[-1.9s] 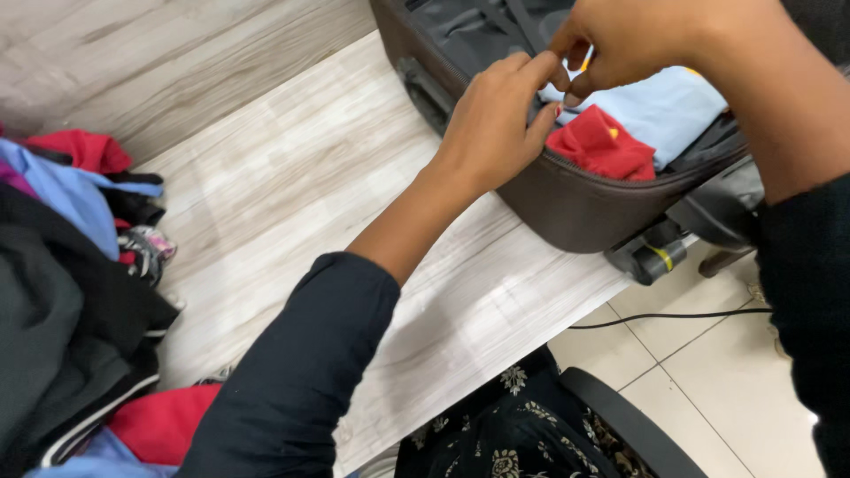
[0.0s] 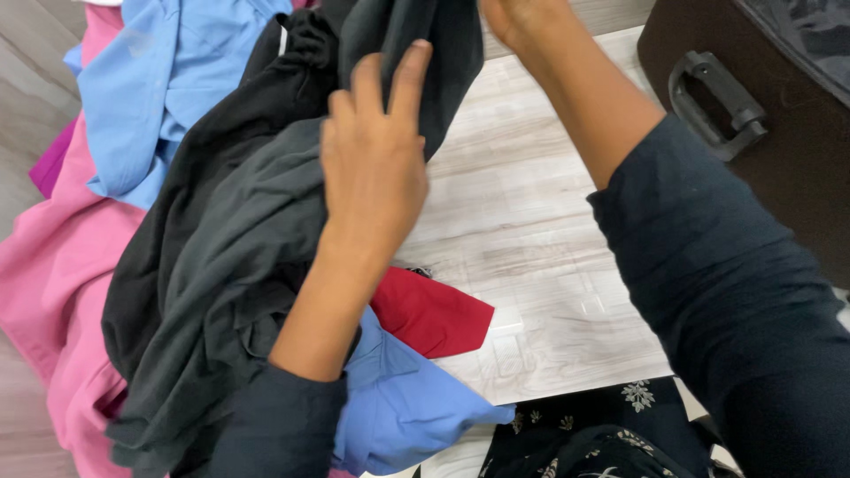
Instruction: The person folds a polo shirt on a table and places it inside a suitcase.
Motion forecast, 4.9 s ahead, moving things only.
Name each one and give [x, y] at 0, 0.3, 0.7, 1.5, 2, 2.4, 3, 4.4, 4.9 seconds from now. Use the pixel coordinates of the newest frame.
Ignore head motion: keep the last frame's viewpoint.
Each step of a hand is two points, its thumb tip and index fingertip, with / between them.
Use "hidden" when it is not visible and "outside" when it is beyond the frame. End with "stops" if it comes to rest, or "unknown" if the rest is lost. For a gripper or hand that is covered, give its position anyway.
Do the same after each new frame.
dark grey polo shirt: [286, 199] [552, 154] [547, 181] [585, 213] [565, 228] [572, 224] [586, 224] [550, 244] [530, 223]
left hand: [410, 145]/[417, 47] [549, 201]/[552, 136] [531, 221]/[515, 186] [574, 213]/[558, 214] [565, 229]/[549, 183] [563, 223]/[532, 168] [537, 192]/[527, 192] [454, 201]/[450, 182] [406, 175]/[368, 164]

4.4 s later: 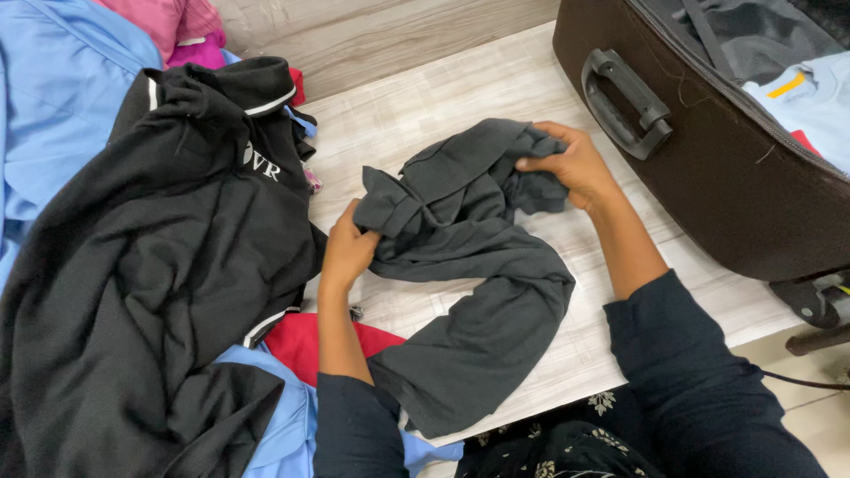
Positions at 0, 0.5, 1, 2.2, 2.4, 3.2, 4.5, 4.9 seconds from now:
dark grey polo shirt: [481, 259] [457, 242] [465, 240] [441, 196] [445, 197] [441, 173] [469, 255] [489, 251]
left hand: [382, 226]/[377, 207] [329, 205]/[288, 199] [438, 237]/[437, 211] [444, 228]/[421, 199] [444, 244]/[426, 198] [471, 256]/[466, 217] [440, 237]/[430, 210] [488, 291]/[487, 270]
right hand: [523, 168]/[521, 137] [536, 139]/[544, 107] [508, 201]/[507, 190] [484, 246]/[440, 204] [487, 210]/[475, 198] [492, 213]/[489, 183] [529, 178]/[546, 143] [580, 189]/[582, 187]

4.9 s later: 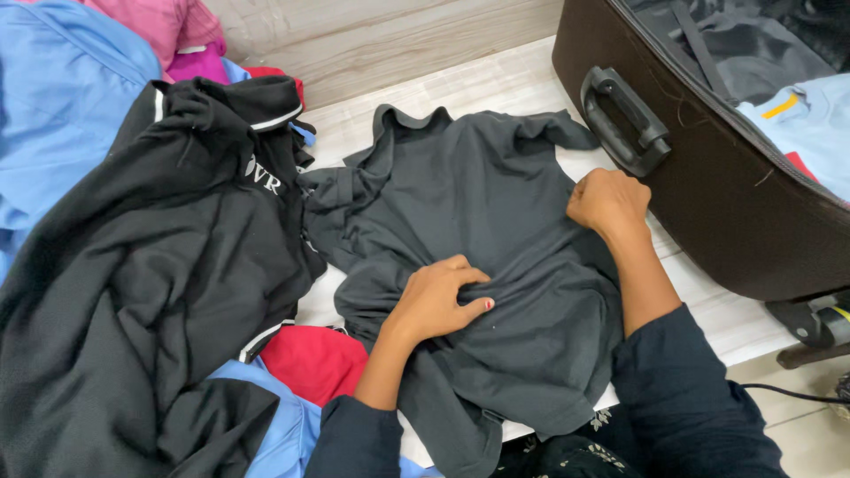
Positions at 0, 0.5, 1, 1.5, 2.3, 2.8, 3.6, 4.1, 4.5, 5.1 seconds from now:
dark grey polo shirt: [485, 259] [474, 271] [478, 284] [474, 279] [484, 291] [483, 287] [504, 309] [496, 352] [496, 284] [472, 307]
left hand: [485, 301]/[483, 279] [435, 257]/[413, 216] [428, 213]/[400, 183] [349, 217]/[352, 182] [428, 232]/[402, 212] [421, 228]/[399, 207] [419, 263]/[414, 274] [422, 221]/[419, 189] [310, 210]/[302, 182] [462, 287]/[449, 260]
right hand: [576, 198]/[577, 196] [459, 202]/[460, 157] [489, 174]/[508, 164] [508, 155]/[494, 140] [504, 169]/[509, 142] [501, 171]/[506, 154] [451, 300]/[419, 255] [456, 357]/[446, 357] [623, 85]/[609, 76] [486, 266]/[487, 238]

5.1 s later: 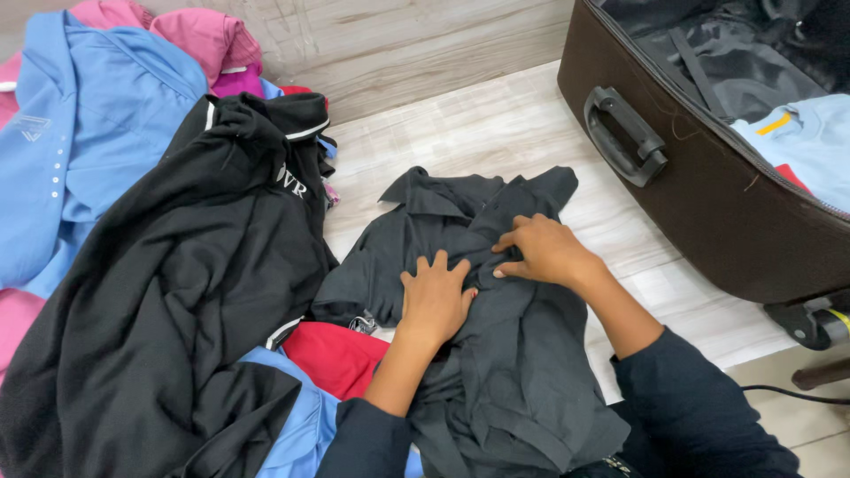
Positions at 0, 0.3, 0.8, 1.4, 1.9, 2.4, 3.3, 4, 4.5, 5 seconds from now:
left hand: [475, 293]/[463, 267] [421, 205]/[398, 207] [389, 187]/[378, 184] [423, 216]/[418, 197] [447, 207]/[443, 202] [456, 217]/[452, 218] stops
right hand: [498, 273]/[499, 248] [544, 176]/[580, 179] [546, 176]/[550, 162] [490, 202]/[484, 190] [494, 193]/[503, 186] [471, 218]/[470, 194] [467, 215]/[472, 196] [467, 215]/[472, 202] [463, 220]/[467, 203] [461, 223]/[455, 203]

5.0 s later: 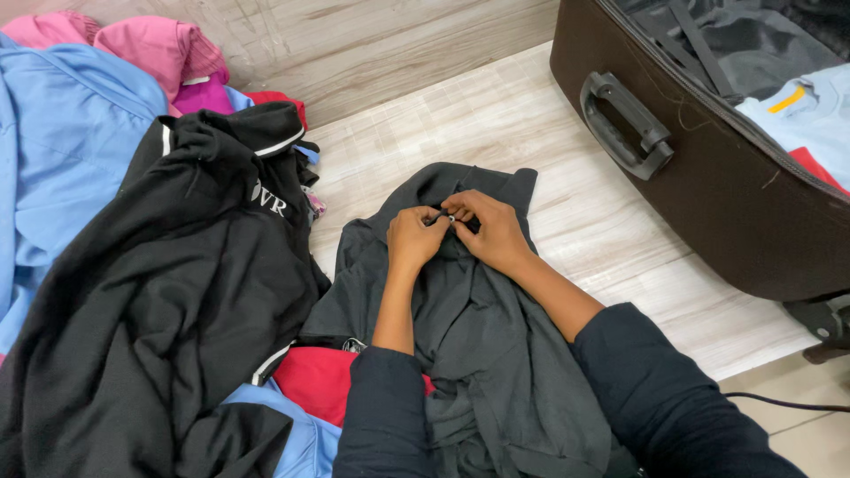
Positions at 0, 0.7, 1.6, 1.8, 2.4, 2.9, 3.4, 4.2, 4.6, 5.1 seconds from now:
right hand: [454, 224]/[446, 204] [452, 228]/[458, 218] [474, 203]/[494, 203] [490, 184]/[497, 189] [468, 199]/[471, 193] [461, 207]/[463, 197] [466, 210]/[462, 202] [458, 227]/[457, 212] [457, 223]/[461, 209] [460, 220]/[463, 210]

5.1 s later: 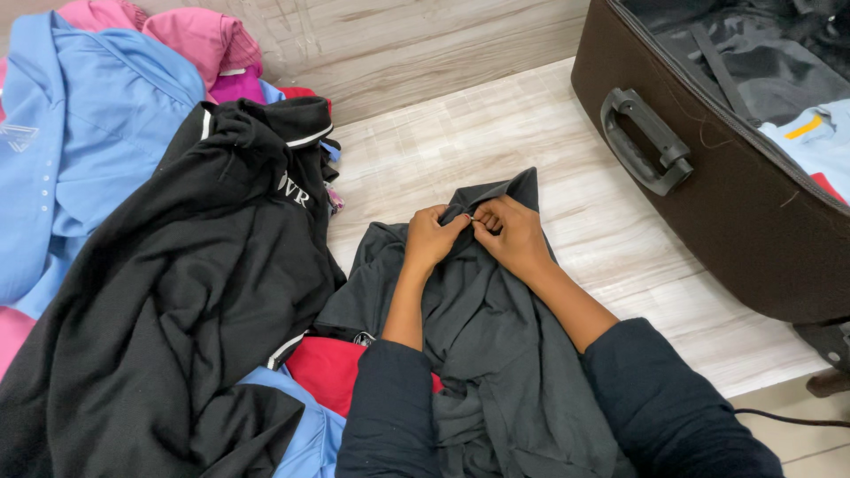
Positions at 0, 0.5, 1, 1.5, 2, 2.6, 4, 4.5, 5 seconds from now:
left hand: [466, 216]/[461, 219] [464, 220]/[463, 217] [471, 232]/[469, 217] [444, 235]/[433, 212] [454, 219]/[421, 213] [389, 201]/[396, 194] [404, 200]/[396, 175] [404, 200]/[369, 163] [410, 205]/[385, 177]
right hand: [475, 225]/[479, 214] [473, 222]/[475, 210] [476, 224]/[482, 217] [489, 223]/[497, 219] [509, 193]/[521, 210] [545, 187]/[544, 174] [542, 175]/[530, 153] [544, 185]/[559, 149] [556, 183]/[557, 174]

